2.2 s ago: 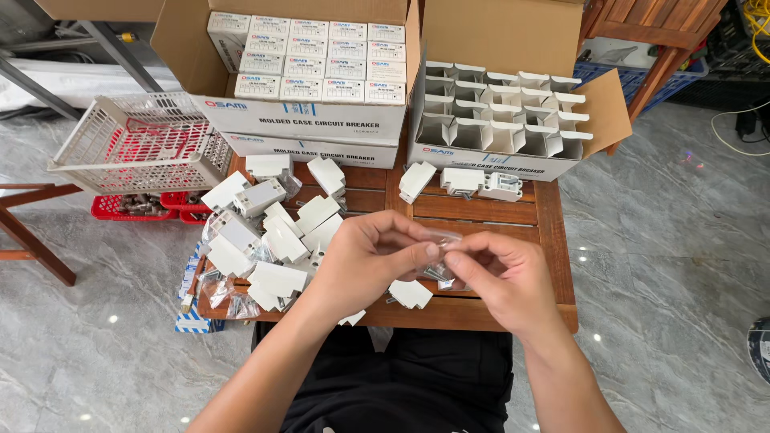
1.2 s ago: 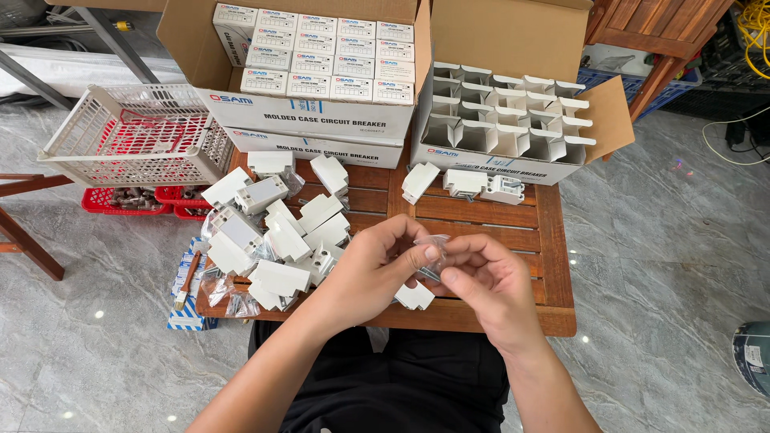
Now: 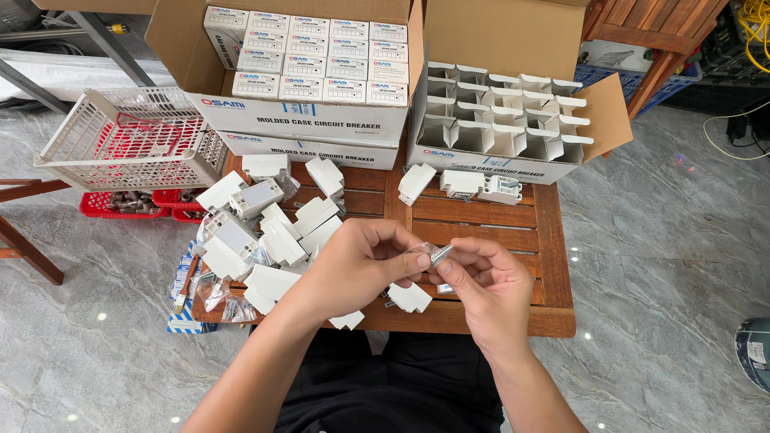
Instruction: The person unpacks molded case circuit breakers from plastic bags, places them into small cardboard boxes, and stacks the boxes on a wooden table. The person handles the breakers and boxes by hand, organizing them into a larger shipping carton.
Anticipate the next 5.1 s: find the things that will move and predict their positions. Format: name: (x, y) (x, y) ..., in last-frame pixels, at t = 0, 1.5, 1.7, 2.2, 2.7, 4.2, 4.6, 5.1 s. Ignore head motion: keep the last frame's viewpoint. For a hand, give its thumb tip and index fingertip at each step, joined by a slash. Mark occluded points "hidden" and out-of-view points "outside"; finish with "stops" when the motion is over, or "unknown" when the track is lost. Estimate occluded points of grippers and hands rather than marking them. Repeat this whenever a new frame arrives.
small clear bag of screws: (436, 255) (452, 262) (445, 274) (445, 274) (447, 279) hidden hidden hidden
left hand: (431, 259)/(426, 264) (439, 271)/(439, 274) (435, 281)/(436, 279) (433, 267)/(443, 252) (453, 299)/(450, 279) (485, 272)/(479, 256) (452, 283)/(451, 265) (464, 288)/(463, 276)
right hand: (441, 265)/(451, 244) (454, 262)/(452, 262) (448, 264)/(452, 258) (450, 277)/(456, 262) (453, 284)/(458, 274) (511, 280)/(511, 272) (474, 273)/(472, 276) (486, 274)/(478, 272)

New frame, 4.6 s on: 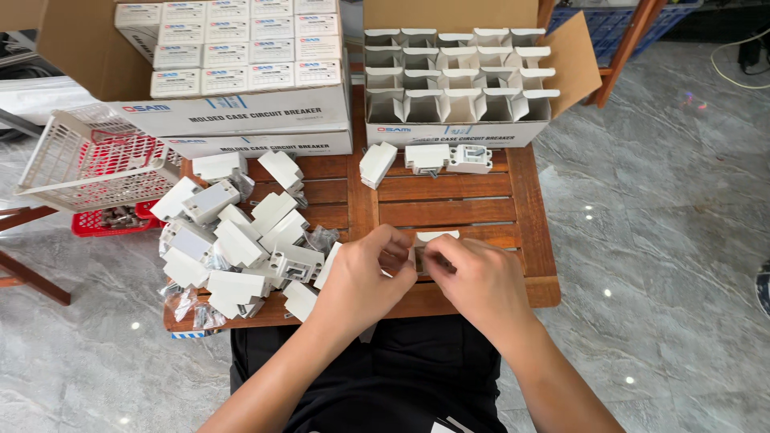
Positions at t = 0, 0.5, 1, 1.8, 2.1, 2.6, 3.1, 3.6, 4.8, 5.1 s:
small white Osami breaker box: (431, 253) (431, 251) (432, 258) (426, 257) (370, 207) (85, 17) (117, 20) (117, 36) hidden hidden
white Osami carton of packed breaker boxes: (233, 79) (233, 79) (233, 79) (233, 79) (233, 79) (233, 79) (233, 79) (233, 79) (218, 68) (211, 73)
left hand: (410, 267)/(409, 247) (420, 272)/(419, 258) (423, 269)/(420, 249) (418, 269)/(417, 264) (360, 226)/(351, 195) (117, 97)/(65, 45) (113, 106)/(45, 73) (118, 111)/(16, 36) (115, 92)/(59, 62) (105, 99)/(100, 76)
right hand: (434, 253)/(430, 257) (442, 254)/(432, 253) (441, 270)/(433, 253) (434, 275)/(427, 263) (394, 217)/(375, 185) (102, 29)/outside (130, 18)/outside (134, 27)/(130, 27) (308, 75)/(290, 19) (307, 90)/(280, 57)

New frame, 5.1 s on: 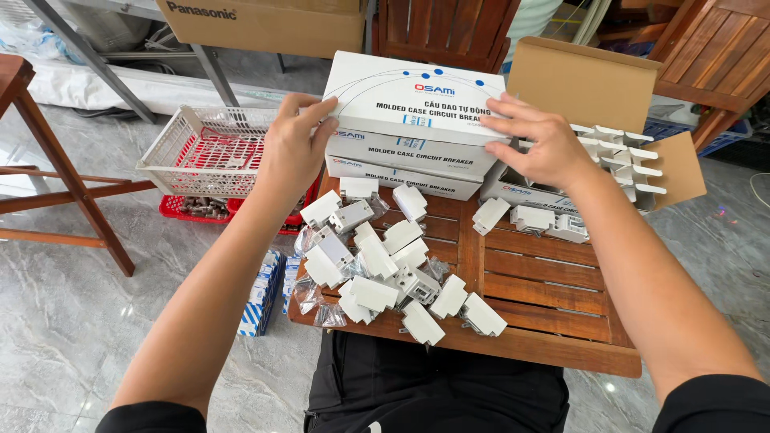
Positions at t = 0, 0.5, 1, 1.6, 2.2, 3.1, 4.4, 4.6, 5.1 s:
white circuit breaker: (570, 227) (570, 227) (570, 227) (570, 227) (567, 268) (523, 282) (534, 285) (532, 287) (537, 293)
left hand: (332, 119)/(334, 102) (339, 128)/(337, 108) (358, 129)/(358, 133) (440, 281)/(438, 271) (559, 292)/(541, 272) (537, 288)/(521, 261) (507, 290)/(535, 258) (541, 294)/(521, 256) (549, 319)/(552, 268)
right hand: (486, 145)/(478, 117) (488, 153)/(477, 131) (476, 146)/(470, 135) (593, 246)/(595, 227) (559, 284)/(573, 283) (522, 303)/(529, 264) (549, 307)/(539, 252) (535, 319)/(538, 250) (519, 322)/(530, 279)

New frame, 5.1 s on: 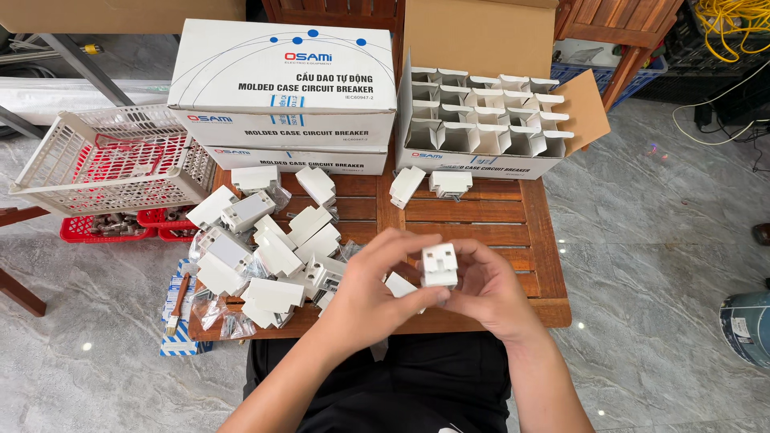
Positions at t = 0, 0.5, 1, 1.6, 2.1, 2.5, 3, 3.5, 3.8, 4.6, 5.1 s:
white circuit breaker: (439, 265) (441, 265) (444, 271) (441, 267) (430, 274) (429, 276) (422, 273) (418, 279) (404, 298) (412, 297) (419, 288)
left hand: (444, 293)/(441, 237) (435, 295)/(427, 248) (445, 300)/(441, 258) (430, 270)/(434, 262) (406, 239)/(444, 270) (403, 240)/(448, 260) (396, 241)/(440, 263) (417, 251)/(437, 263) (404, 274)/(423, 283) (412, 271)/(432, 289) (422, 271)/(428, 283)
right hand: (426, 299)/(434, 251) (439, 296)/(455, 240) (449, 299)/(456, 253) (445, 297)/(462, 242) (422, 299)/(427, 248) (423, 282)/(424, 251) (421, 296)/(430, 295) (427, 126)/(430, 105) (433, 106)/(434, 107) (440, 89)/(439, 88) (479, 141)/(466, 142)

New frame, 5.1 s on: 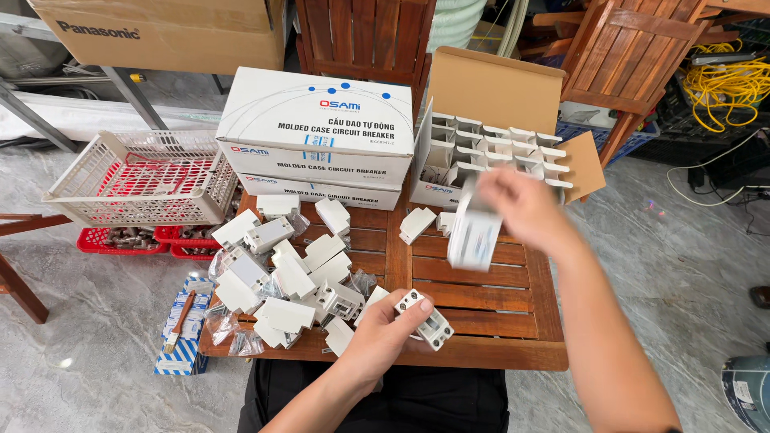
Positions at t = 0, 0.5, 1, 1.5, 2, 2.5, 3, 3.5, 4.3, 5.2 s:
white circuit breaker: (425, 319) (449, 293) (511, 257) (491, 267) (498, 291) (477, 307) (474, 306) (476, 307) (483, 306) (483, 306)
small white Osami breaker box: (474, 232) (460, 302) (465, 297) (466, 305) (473, 307) (468, 312) (468, 309) (471, 308) stops
small clear bag of screws: hidden hidden hidden hidden hidden hidden hidden hidden (500, 261) (482, 345)
left hand: (429, 302)/(434, 314) (452, 284)/(440, 290) (495, 327)/(450, 276) (463, 336)/(463, 276) (463, 334)/(472, 276) (465, 343)/(466, 280) (462, 324)/(459, 302) (464, 326)/(470, 301) (468, 284)/(464, 265) (484, 345)/(481, 345)
right hand: (485, 188)/(473, 188) (476, 315)/(465, 273) (518, 267)/(519, 245) (502, 262)/(493, 254) (498, 297)/(505, 265) (479, 320)/(477, 309) (478, 319)/(485, 299) (507, 238)/(503, 231) (510, 255)/(506, 250) (486, 353)/(482, 342)

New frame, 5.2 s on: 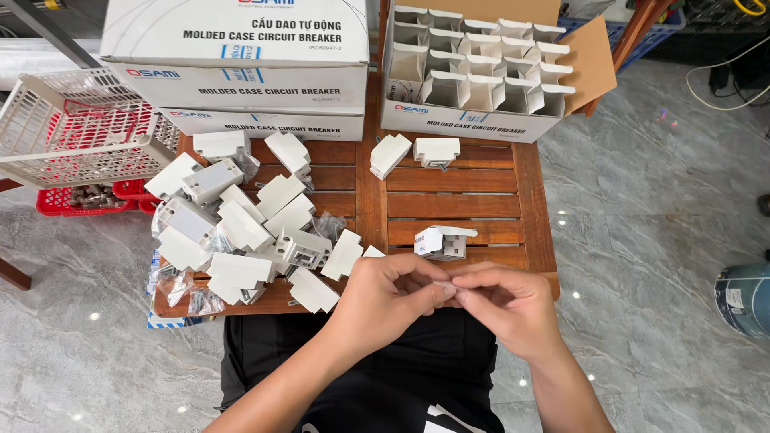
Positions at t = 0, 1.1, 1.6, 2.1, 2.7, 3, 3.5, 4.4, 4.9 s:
small clear bag of screws: (452, 289) (437, 243) hidden hidden hidden hidden hidden hidden hidden
left hand: (452, 290)/(450, 290) (424, 251)/(428, 235) (435, 260)/(442, 251) (437, 262)/(443, 244) (433, 254)/(442, 251) (427, 257)/(437, 252) (434, 261)/(437, 240) stops
right hand: (459, 296)/(454, 284) (451, 240)/(441, 240) (483, 242)/(485, 225) (452, 267)/(448, 243) (460, 262)/(452, 249) (457, 265)/(444, 253) (479, 230)/(474, 218) (523, 97)/(529, 88) (539, 79)/(536, 78)

